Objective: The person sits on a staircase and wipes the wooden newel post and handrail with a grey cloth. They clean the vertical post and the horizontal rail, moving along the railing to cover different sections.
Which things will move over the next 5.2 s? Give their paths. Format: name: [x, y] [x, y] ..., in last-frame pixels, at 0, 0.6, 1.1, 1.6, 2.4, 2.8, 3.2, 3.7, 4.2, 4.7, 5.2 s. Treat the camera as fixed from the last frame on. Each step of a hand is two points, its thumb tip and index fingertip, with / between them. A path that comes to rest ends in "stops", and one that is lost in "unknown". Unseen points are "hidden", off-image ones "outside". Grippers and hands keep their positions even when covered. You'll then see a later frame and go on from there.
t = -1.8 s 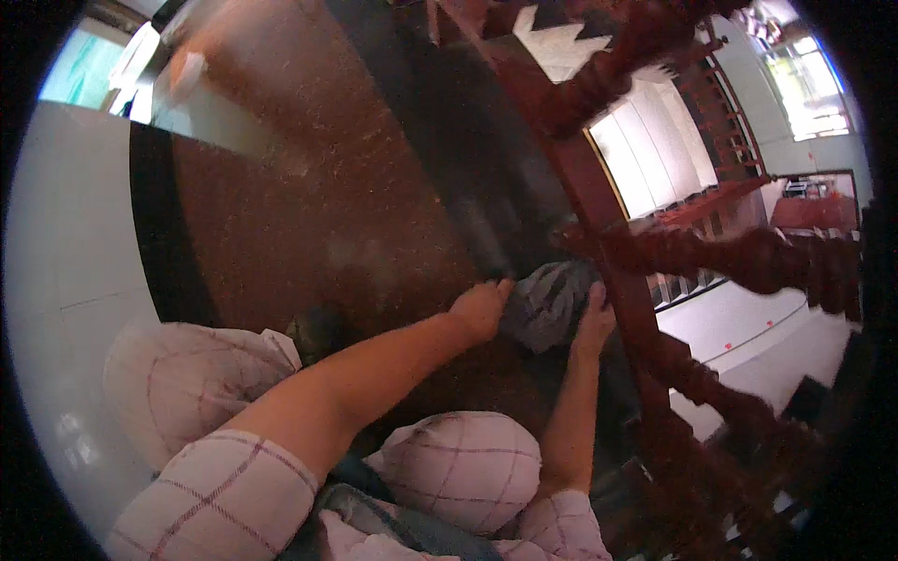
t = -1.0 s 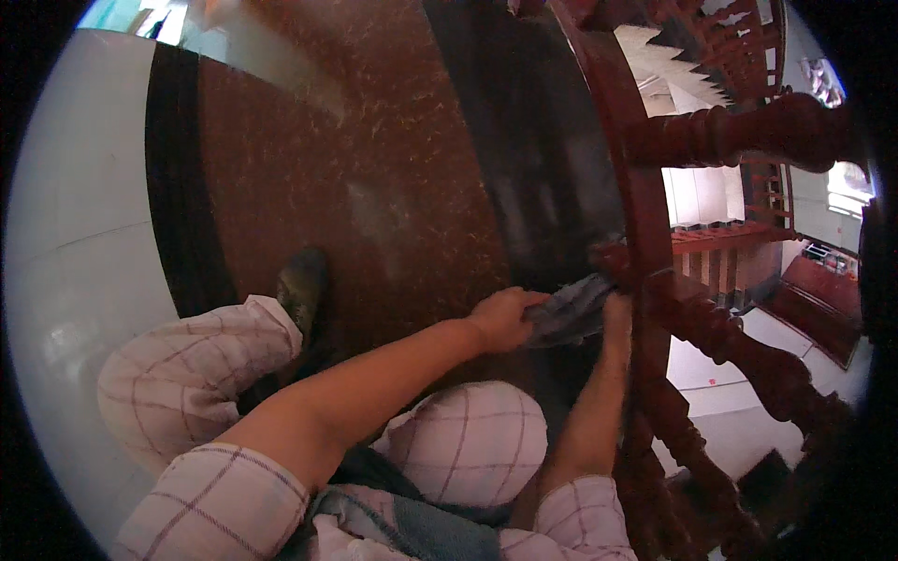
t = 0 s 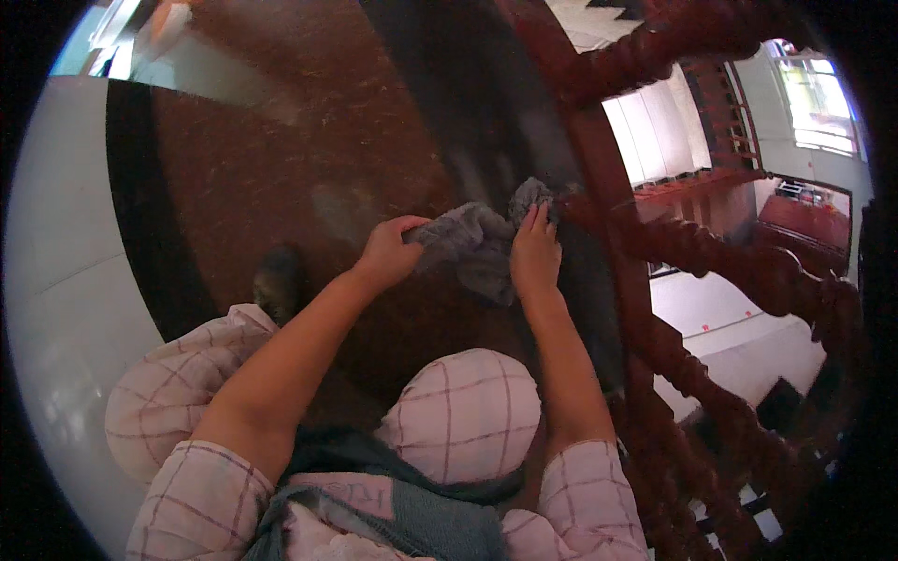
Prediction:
grey cleaning cloth: [480, 241] [530, 276] [563, 352] [519, 389] [480, 207] [505, 185] [515, 182] [502, 181] [502, 232] [498, 237] [555, 182]
left hand: [419, 246]/[430, 228] [477, 279]/[499, 263] [528, 360]/[552, 351] [516, 337]/[525, 333] [514, 219]/[518, 233] [561, 209]/[580, 180] [564, 237]/[575, 217] [553, 175]/[567, 157] [581, 190]/[593, 185] [570, 201]/[576, 195] [568, 155]/[599, 161]
right hand: [528, 234]/[538, 207] [571, 273]/[587, 246] [592, 355]/[605, 346] [551, 417]/[562, 407] [524, 327]/[533, 293] [825, 397]/[837, 294] [851, 352]/[845, 306] unknown

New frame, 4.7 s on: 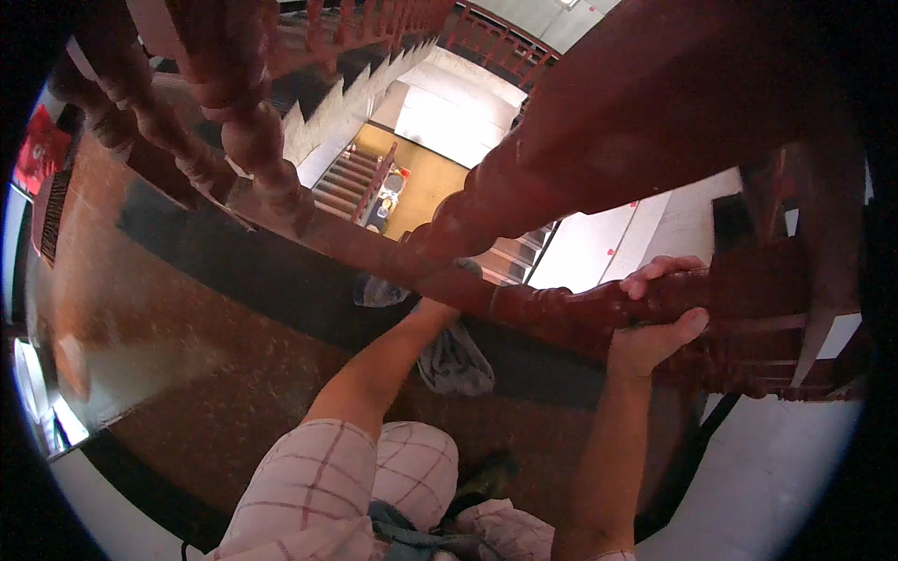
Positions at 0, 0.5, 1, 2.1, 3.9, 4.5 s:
grey cleaning cloth: [449, 351] [457, 325] [462, 298] [489, 289] [513, 419] [508, 326]
left hand: [469, 286]/[468, 278] [452, 306]/[469, 283] [532, 275]/[530, 288] [503, 321]/[524, 293] [509, 402]/[524, 380] [492, 318]/[476, 301]
right hand: [708, 307]/[675, 259] [670, 293]/[663, 261] [658, 284]/[656, 252] [644, 273]/[653, 260] [545, 408]/[539, 386] [547, 292]/[554, 276]

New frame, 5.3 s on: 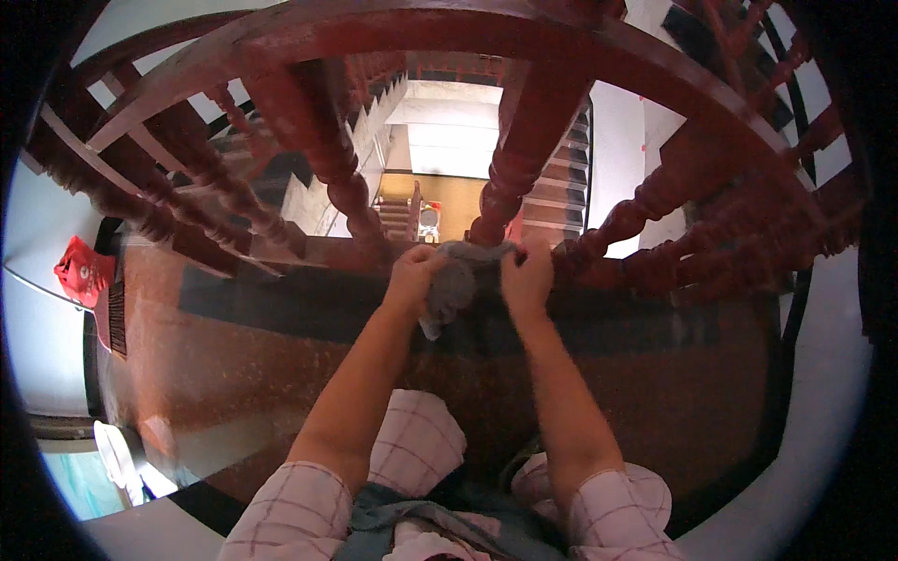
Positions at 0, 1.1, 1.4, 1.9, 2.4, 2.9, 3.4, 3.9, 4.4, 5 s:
grey cleaning cloth: [456, 278] [449, 298] [452, 299] [487, 297] [464, 297] [473, 260] [491, 360] [467, 303] [478, 300] [480, 301]
left hand: [444, 258]/[442, 259] [413, 292]/[419, 296] [421, 288]/[425, 294] [457, 305]/[457, 309] [449, 301]/[445, 302] [441, 235]/[445, 235] [484, 362]/[480, 365] [447, 279]/[439, 289] [457, 280]/[450, 296] [454, 289]/[449, 307]
right hand: [505, 257]/[516, 252] [503, 241]/[511, 227] [482, 263]/[506, 227] [512, 262]/[504, 228] [487, 263]/[487, 219] [494, 242]/[494, 199] [530, 316]/[530, 289] [490, 277]/[507, 251] [493, 276]/[502, 252] [492, 286]/[502, 267]

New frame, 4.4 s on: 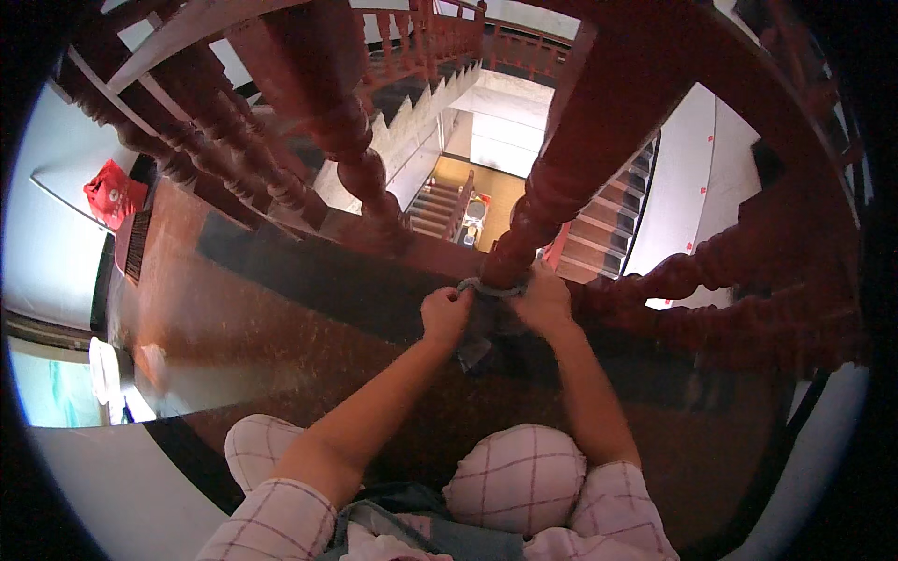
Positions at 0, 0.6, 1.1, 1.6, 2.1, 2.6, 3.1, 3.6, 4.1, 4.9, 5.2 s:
grey cleaning cloth: [490, 316] [492, 316] [388, 230] [369, 278] [364, 235] [350, 245] [338, 258] [268, 230] [297, 209] [289, 217] [245, 179]
left hand: [473, 289]/[463, 304] [469, 297]/[460, 314] [380, 231]/[349, 205] [328, 251]/[313, 233] [381, 195]/[380, 186] [382, 217]/[380, 205] [351, 243]/[351, 228] [238, 218]/[235, 208] [300, 202]/[306, 169] [273, 192]/[277, 175] [244, 163]/[217, 145]
right hand: [513, 293]/[528, 270] [509, 304]/[525, 286] [417, 208]/[418, 179] [398, 257]/[376, 221] outside [400, 3]/outside [393, 16]/outside [374, 29]/outside [362, 25]/outside [336, 20]/outside [357, 25]/outside

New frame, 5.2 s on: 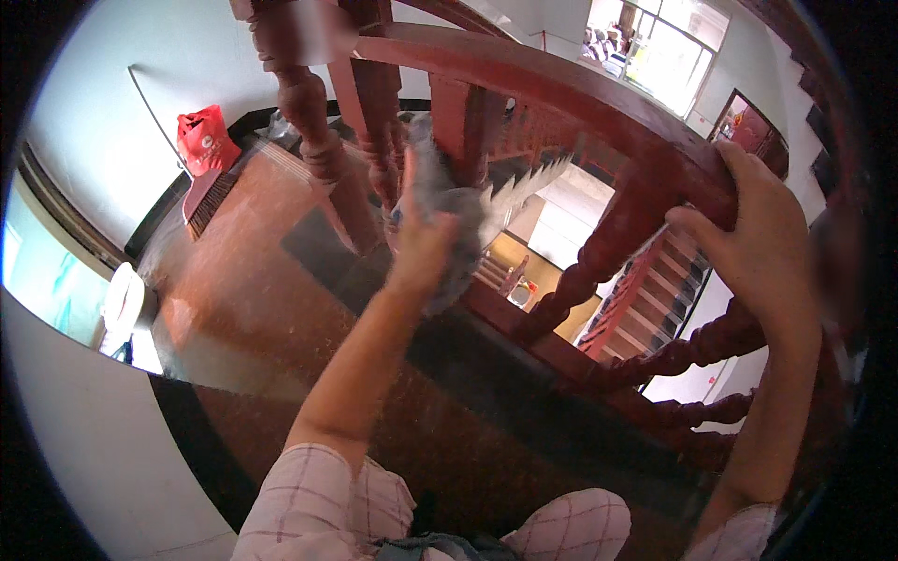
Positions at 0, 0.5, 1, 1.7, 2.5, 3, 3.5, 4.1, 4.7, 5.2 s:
grey cleaning cloth: [446, 224] [465, 233] [462, 224] [447, 247] [462, 290] [438, 287] [441, 280] [443, 280] [461, 304] [456, 284]
left hand: [460, 212]/[421, 173] [490, 209]/[451, 161] [487, 212]/[445, 172] [452, 247]/[453, 200] [479, 269]/[450, 237] [452, 275]/[450, 231] [460, 237]/[469, 231] [442, 234]/[447, 229] [480, 312]/[458, 285] [495, 273]/[490, 261]
right hand: [687, 212]/[727, 164] [713, 228]/[733, 157] [712, 220]/[734, 152] [701, 222]/[725, 150] [709, 226]/[726, 147] [711, 229]/[723, 147] [723, 233]/[733, 149] [706, 220]/[728, 145] [684, 216]/[722, 156] [685, 216]/[721, 163]

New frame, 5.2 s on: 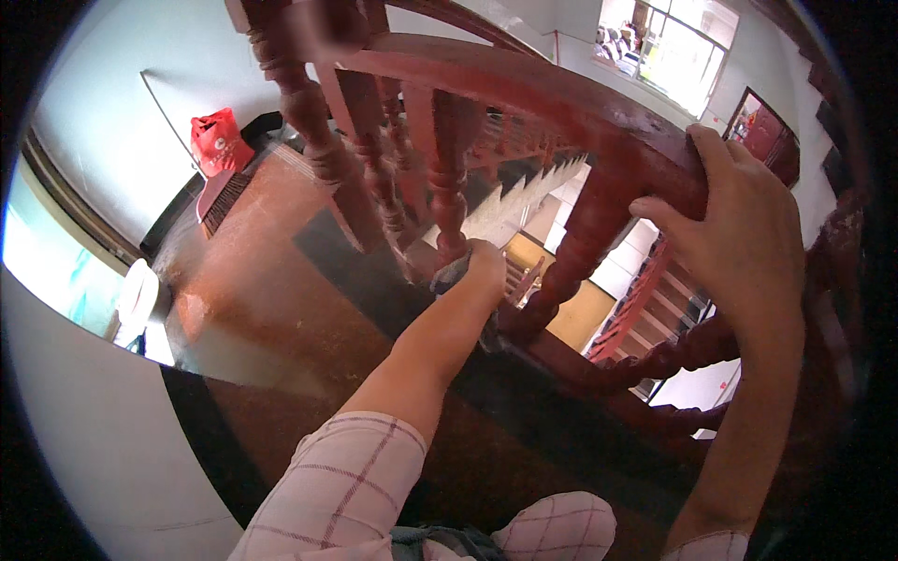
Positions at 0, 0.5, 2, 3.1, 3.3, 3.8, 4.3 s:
grey cleaning cloth: [456, 280] [458, 286] [431, 283] [389, 231] [402, 233] [400, 226] [385, 190]
left hand: [494, 270]/[490, 258] [494, 291]/[489, 283] [453, 251]/[455, 246] [405, 219]/[382, 199] [420, 223]/[409, 196] [423, 214]/[408, 194] [412, 195]/[385, 179]
right hand: [662, 206]/[704, 149] [658, 199]/[705, 150] [703, 222]/[717, 138] [703, 239]/[725, 148] [716, 254]/[739, 161] [716, 240]/[741, 157] [723, 256]/[743, 167]

